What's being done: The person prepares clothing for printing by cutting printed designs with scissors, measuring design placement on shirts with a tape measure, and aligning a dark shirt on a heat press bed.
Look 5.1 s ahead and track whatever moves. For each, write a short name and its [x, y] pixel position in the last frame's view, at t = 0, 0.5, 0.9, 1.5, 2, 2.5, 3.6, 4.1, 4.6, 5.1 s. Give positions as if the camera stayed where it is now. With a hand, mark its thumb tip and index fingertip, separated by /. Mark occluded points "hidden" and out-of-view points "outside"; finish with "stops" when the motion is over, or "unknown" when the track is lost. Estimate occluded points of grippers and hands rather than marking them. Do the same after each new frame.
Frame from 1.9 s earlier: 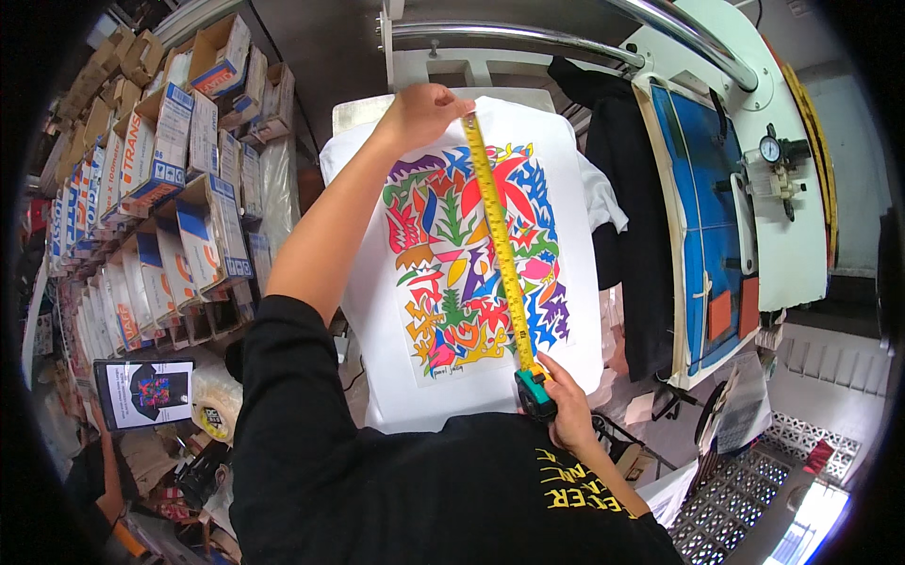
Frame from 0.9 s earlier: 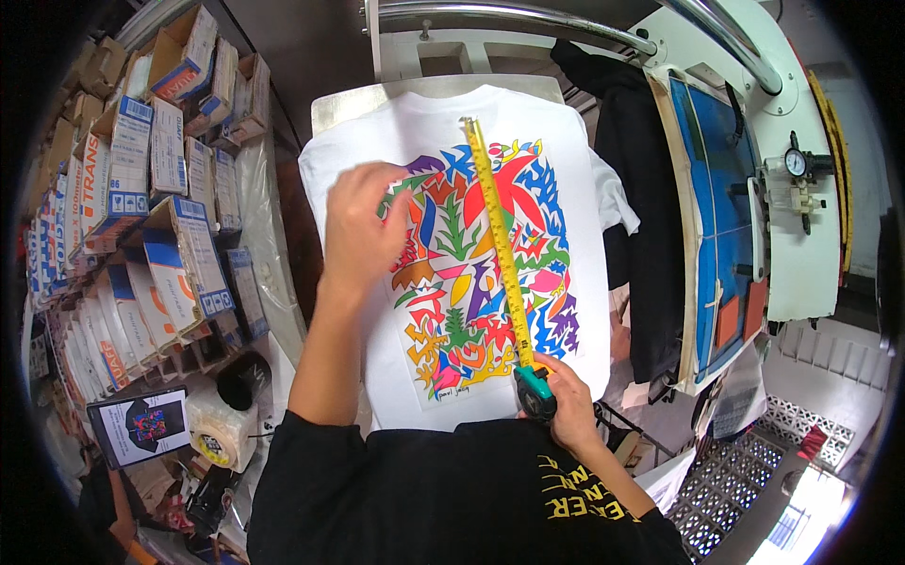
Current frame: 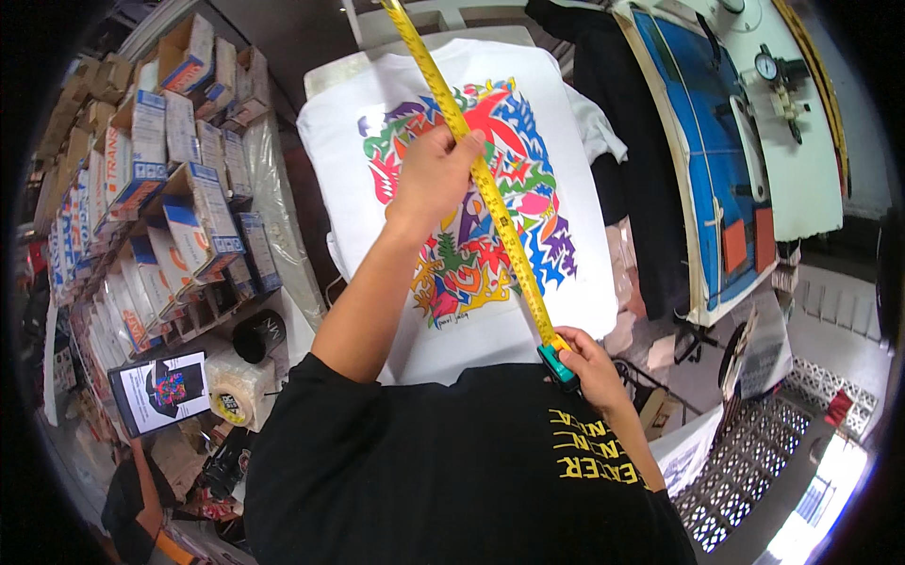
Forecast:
teal and black tape measure with yellow blade: [556, 360] [554, 354] [561, 354] [567, 370] [562, 373] [558, 370] [555, 369] [555, 369] [578, 378] [606, 360]
left hand: [480, 133]/[479, 156] [487, 134]/[484, 153] [406, 173]/[395, 155] [409, 233]/[396, 191] [409, 235]/[398, 192] [411, 235]/[398, 194] [410, 231]/[396, 191] [410, 233]/[397, 191] [407, 233]/[396, 192] [407, 221]/[392, 188]
right hand: [557, 354]/[551, 332] [552, 355]/[556, 325] [563, 371]/[560, 331] [567, 389]/[562, 348] [559, 390]/[558, 349] [556, 388]/[554, 348] [552, 386]/[552, 346] [553, 386]/[552, 346] [591, 354]/[576, 349] [619, 344]/[616, 333]

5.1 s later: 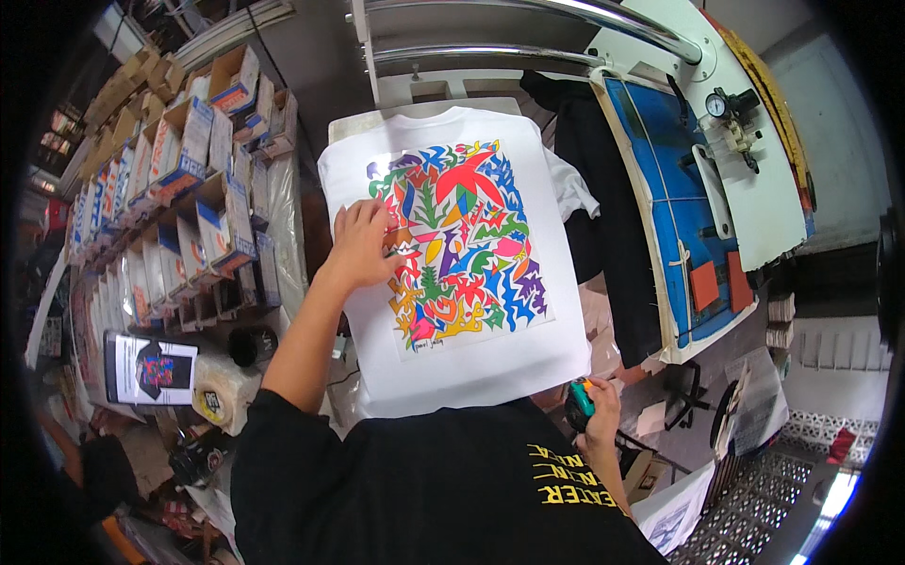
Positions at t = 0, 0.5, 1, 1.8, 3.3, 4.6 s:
teal and black tape measure with yellow blade: [578, 404] [479, 369] [260, 391] [275, 392] stops
left hand: [399, 257]/[390, 226] [496, 375]/[481, 331] [279, 379]/[260, 365] [405, 328]/[393, 316] [327, 248]/[336, 260] [262, 247]/[269, 237]
right hand: [591, 388]/[589, 379] [517, 344]/[477, 343] [553, 286]/[556, 272] [543, 303]/[545, 285] [562, 212]/[550, 228] [599, 187]/[586, 173]

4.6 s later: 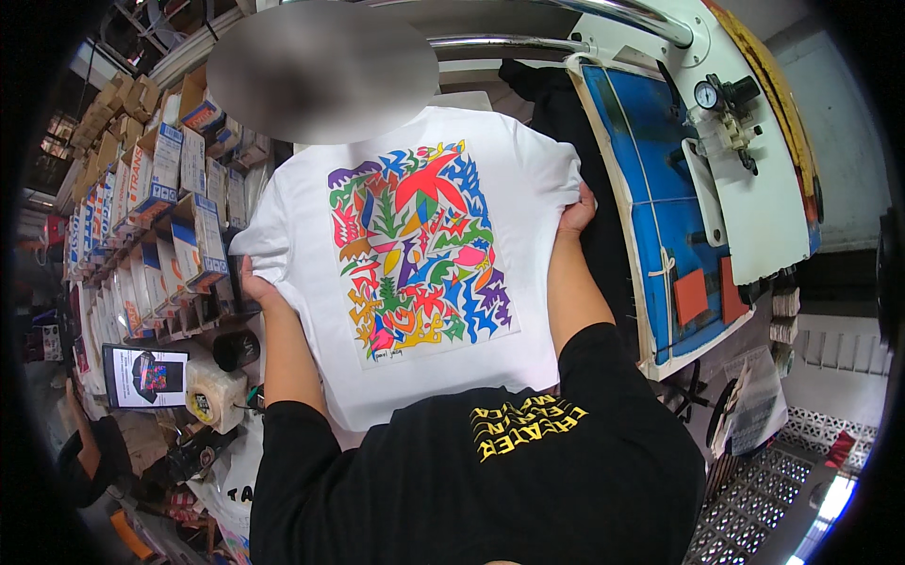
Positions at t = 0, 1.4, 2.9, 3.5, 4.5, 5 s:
white T-shirt with colorful design: [420, 261] [425, 252] [424, 270] [461, 384] stops
heat press head with blue plate: [693, 195] [693, 195] [647, 203] [477, 275] [432, 250] [432, 250]
black hoodie with yellow tiger print: [587, 162] [587, 162] [587, 162] [587, 162] [647, 229] [718, 287]
left hand: [244, 255]/[251, 245] [278, 281]/[281, 268] [360, 339]/[358, 336] [297, 388]/[293, 382] [619, 391]/[620, 383] [649, 242]/[656, 221]
right hand: [581, 182]/[569, 167] [566, 208]/[559, 201] [685, 296]/[699, 293] [474, 380]/[585, 374] [603, 347]/[604, 342] [819, 433]/[809, 421]

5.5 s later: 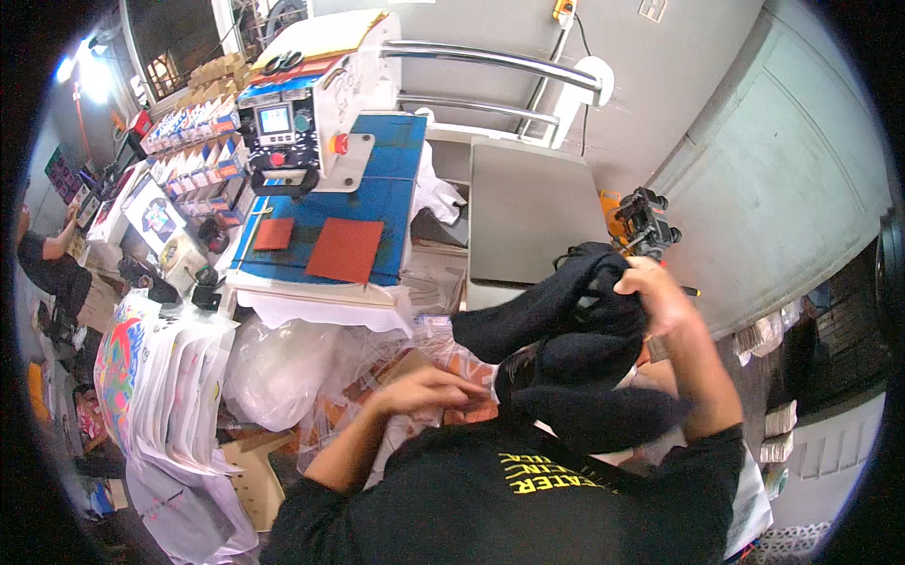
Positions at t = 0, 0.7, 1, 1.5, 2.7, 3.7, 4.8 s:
black hoodie with yellow tiger print: [580, 339] [552, 413] [524, 398] [560, 346] [526, 225] [526, 207] [535, 211]
left hand: [470, 403]/[480, 391] [496, 362]/[492, 326] [419, 339]/[389, 289] [366, 312]/[380, 293] [442, 131]/[440, 130] [485, 143]/[480, 137] [493, 298]/[491, 269]
right hand: [617, 280]/[598, 275] [703, 332]/[691, 306] [810, 317]/[807, 262] [789, 335]/[788, 293] [596, 159]/[594, 153] [536, 153]/[533, 149] [583, 285]/[584, 266]

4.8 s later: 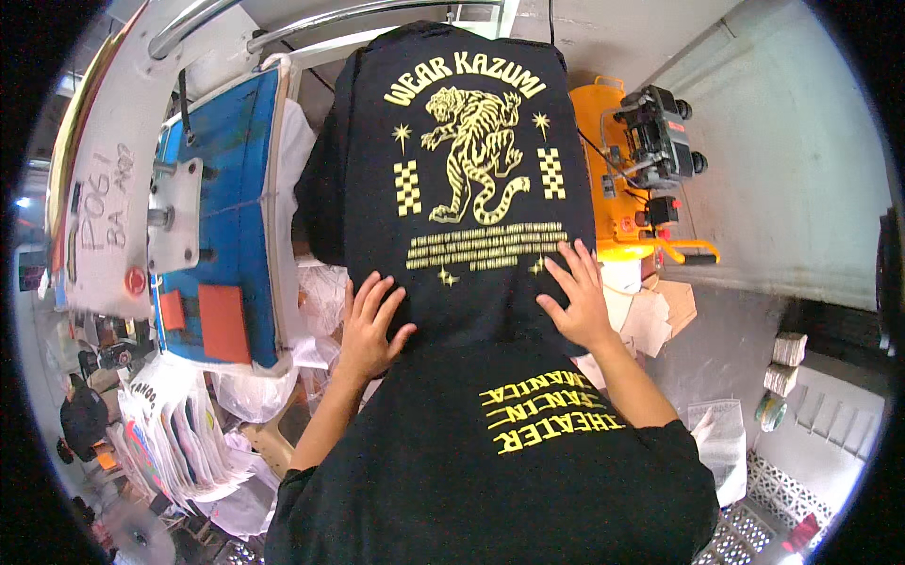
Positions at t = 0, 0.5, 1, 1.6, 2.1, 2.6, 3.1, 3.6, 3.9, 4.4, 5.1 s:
black hoodie with yellow tiger print: [464, 191] [460, 221] [466, 207] [466, 180] [468, 182] [465, 195] [460, 183] [461, 182] [465, 179] [468, 193] [468, 195]
left hand: [411, 326]/[401, 291] [401, 345]/[403, 344] [422, 296]/[421, 279] [450, 86]/[453, 68] [358, 215]/[343, 216] [316, 283]/[331, 286] [386, 177]/[384, 158] [425, 82]/[427, 68] [383, 177]/[369, 146] [376, 320]/[360, 306] [376, 311]/[361, 299]
right hand: [543, 296]/[550, 263] [565, 314]/[561, 315] [554, 285]/[561, 281] [467, 88]/[469, 69] [583, 210]/[576, 217] [609, 286]/[597, 282] [588, 185]/[601, 183] [472, 85]/[476, 70] [544, 170]/[557, 139] [577, 307]/[595, 282] [579, 301]/[594, 280]

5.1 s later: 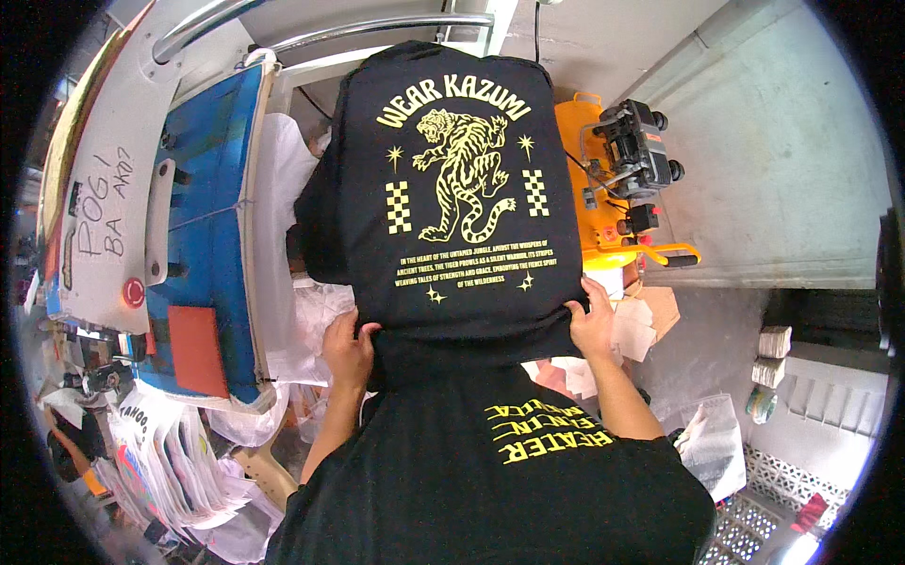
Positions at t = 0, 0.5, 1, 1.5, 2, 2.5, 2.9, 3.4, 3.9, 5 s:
black hoodie with yellow tiger print: [460, 205] [461, 212] [462, 213] [458, 205] [454, 205] [456, 192] [455, 192] [454, 226] [460, 237] [462, 198]
left hand: [372, 323]/[358, 311] [344, 348]/[346, 351] [459, 286]/[458, 247] [418, 209]/[405, 172] [334, 129]/[327, 133] [424, 95]/[435, 80] [398, 163]/[391, 134] [414, 346]/[423, 316] [134, 308]/[122, 310] [420, 102]/[412, 81]
right hand: [570, 303]/[583, 282] [603, 306]/[599, 323] [491, 280]/[507, 241] [475, 208]/[484, 176] [427, 109]/[442, 81] [451, 95]/[462, 76] [509, 166]/[527, 131] [496, 323]/[499, 290] [414, 350]/[423, 306] [519, 126]/[527, 104]

